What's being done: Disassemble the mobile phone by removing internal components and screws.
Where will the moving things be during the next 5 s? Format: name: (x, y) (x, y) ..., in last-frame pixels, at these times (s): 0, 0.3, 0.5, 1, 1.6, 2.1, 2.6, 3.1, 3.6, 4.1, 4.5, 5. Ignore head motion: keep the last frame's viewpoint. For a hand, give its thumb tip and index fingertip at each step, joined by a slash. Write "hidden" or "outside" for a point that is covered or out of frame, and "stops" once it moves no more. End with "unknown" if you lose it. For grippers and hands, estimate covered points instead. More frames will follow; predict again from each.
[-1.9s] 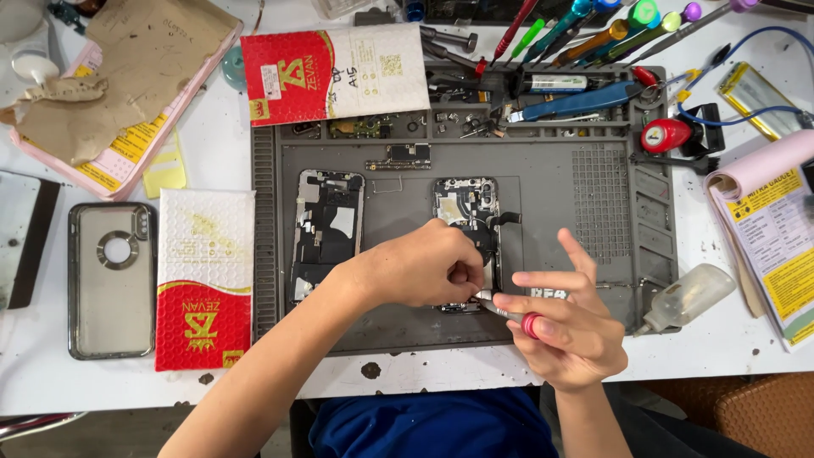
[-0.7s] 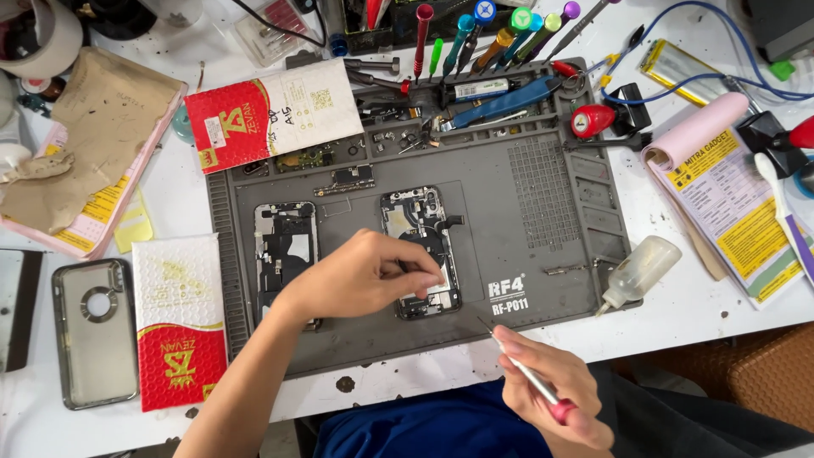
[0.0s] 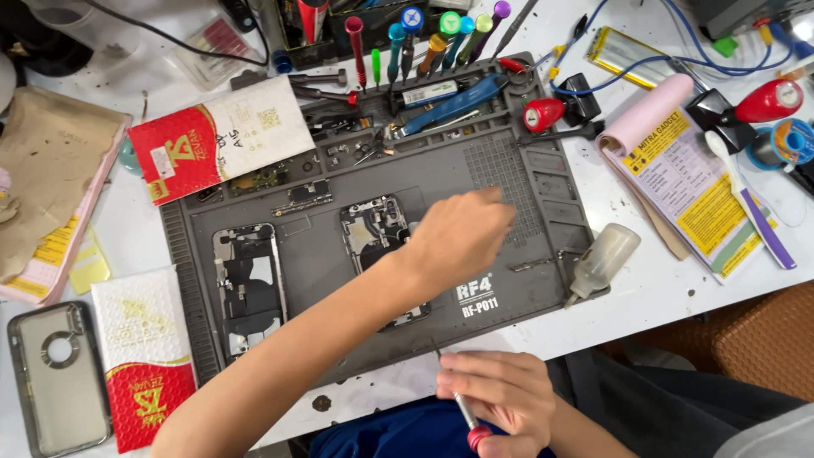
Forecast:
silver screwdriver with red cap: (462, 405) (455, 410) (468, 406) (527, 367) (534, 349) (531, 355) (520, 382) (562, 274) (498, 46) (493, 22) (489, 22) (502, 40)
left hand: (501, 222)/(486, 238) (507, 223)/(512, 235) (507, 229)/(525, 238) (499, 228)/(482, 232) (426, 358)/(433, 366) (409, 373)/(410, 374) (409, 359)/(410, 359) (420, 368)/(424, 371) (413, 385)/(422, 385) (422, 390)/(429, 392) stops
right hand: (452, 398)/(473, 444) (436, 391)/(457, 442) (448, 395)/(481, 441) (498, 363)/(578, 370) (530, 351)/(600, 323) (524, 369)/(595, 335) (508, 400)/(610, 402) (538, 264)/(611, 250) (494, 38)/(526, 12) (490, 18)/outside (498, 17)/outside (518, 27)/outside

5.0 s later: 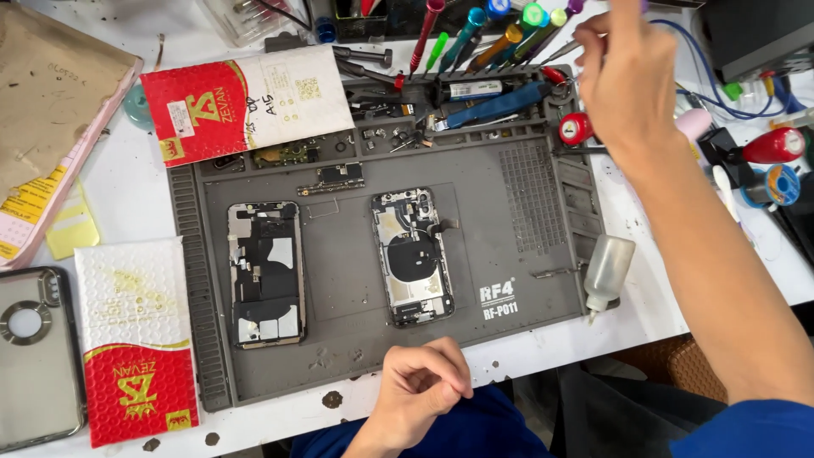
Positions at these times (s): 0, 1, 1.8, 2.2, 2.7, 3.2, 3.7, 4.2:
gray screwdriver with green cap: (513, 43) (513, 43) (513, 43) hidden hidden hidden (530, 209) (538, 219)
clear plastic squeeze bottle: (608, 272) (670, 236) (689, 235) stops
left hand: (459, 385)/(465, 387) (464, 381)/(471, 382) (471, 376)/(478, 380) (474, 389)/(481, 393) (487, 415)/(492, 417) (475, 391)/(475, 396) (463, 369)/(463, 377) (442, 348)/(446, 352)
right hand: (588, 28)/outside (658, 253)/(698, 247) (546, 129)/(581, 114) (517, 13)/(529, 19) unknown

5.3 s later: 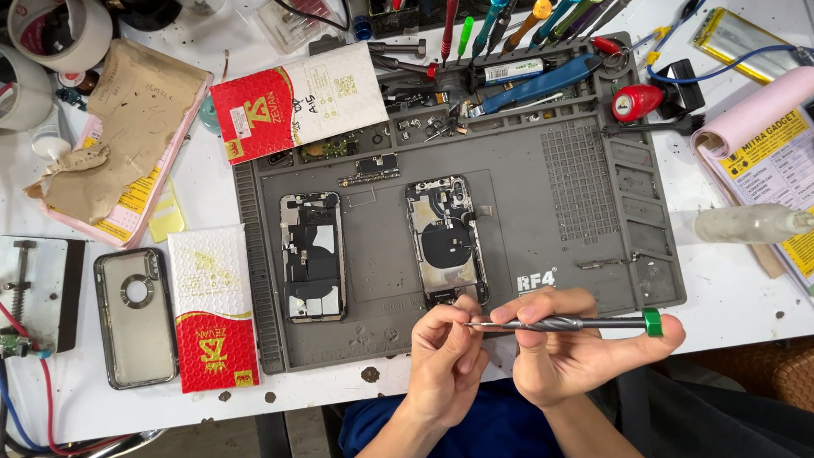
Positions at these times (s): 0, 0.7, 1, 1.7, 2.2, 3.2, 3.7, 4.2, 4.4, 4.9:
gray screwdriver with green cap: (570, 324) (572, 316) (572, 316) (575, 316) (553, 301) (510, 295) (502, 300) (501, 296) (512, 290) (511, 299)
left hand: (465, 324)/(466, 324) (468, 328)/(472, 325) (470, 330)/(473, 326) (469, 333)/(475, 320) (471, 316)/(465, 308) (467, 302)/(456, 283) (461, 299)/(458, 284) (467, 298)/(462, 280) (467, 298)/(463, 279) (459, 311)/(441, 272)
right hand: (530, 317)/(653, 317) (531, 319)/(646, 303) (529, 317)/(651, 304) (538, 318)/(666, 307) (532, 296)/(596, 302) (520, 304)/(542, 301) (525, 311)/(541, 313) (522, 316)/(531, 313) (522, 311)/(541, 307) (517, 313)/(539, 324)

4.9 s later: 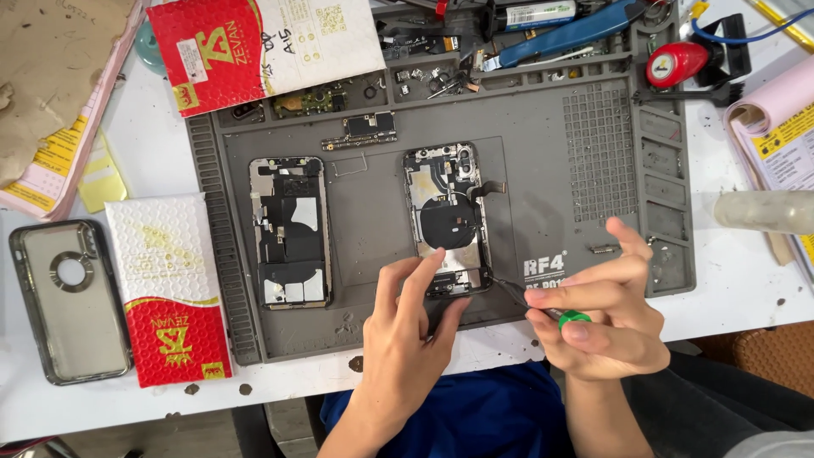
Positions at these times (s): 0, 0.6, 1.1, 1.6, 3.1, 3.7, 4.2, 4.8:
gray screwdriver with green cap: (537, 304) (531, 305) (534, 303) (619, 357) (530, 393) (532, 392) (532, 391) (550, 409)
left hand: (459, 300)/(443, 258) (458, 303)/(446, 256) (463, 303)/(452, 259) (460, 345)/(447, 345) (415, 297)/(419, 296) (455, 294)/(444, 277) (453, 289)/(443, 275) (454, 293)/(435, 267)
right hand: (537, 314)/(567, 333) (541, 309)/(561, 333) (528, 303)/(567, 324) (560, 341)/(659, 376) (510, 370)/(562, 445) (510, 370)/(562, 447) (511, 374)/(553, 443) (524, 385)/outside

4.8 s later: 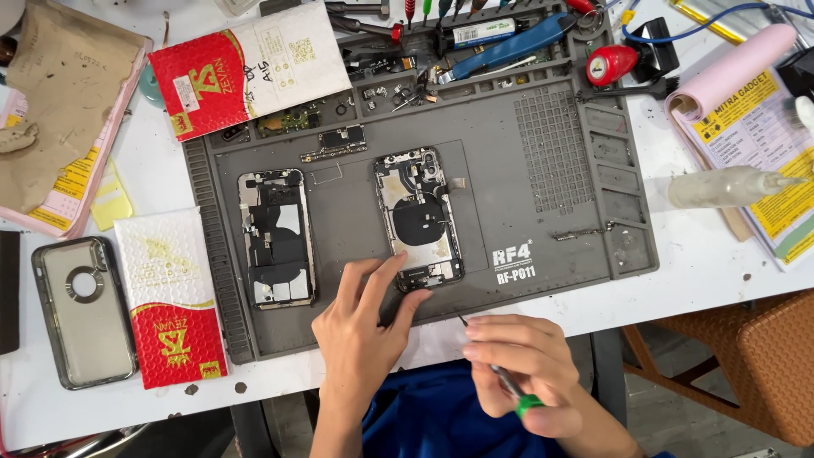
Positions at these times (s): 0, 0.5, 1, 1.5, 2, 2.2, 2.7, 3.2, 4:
gray screwdriver with green cap: (500, 371) (503, 345) (519, 333) (518, 336) (523, 345) (514, 355) (515, 353) (521, 356) (533, 348)
left hand: (422, 282)/(402, 259) (406, 297)/(396, 267) (405, 288)/(396, 275) (394, 282)/(396, 273) (364, 278)/(355, 266) (387, 271)/(382, 261) (392, 273)/(386, 274) (553, 192)/(556, 206) (573, 205)/(572, 225)
right hand: (484, 358)/(528, 407) (487, 337)/(545, 367) (498, 330)/(567, 350) (496, 334)/(564, 357) (500, 335)/(573, 365) (489, 355)/(560, 386) (499, 354)/(550, 388) (506, 352)/(551, 392) (507, 346)/(588, 373)

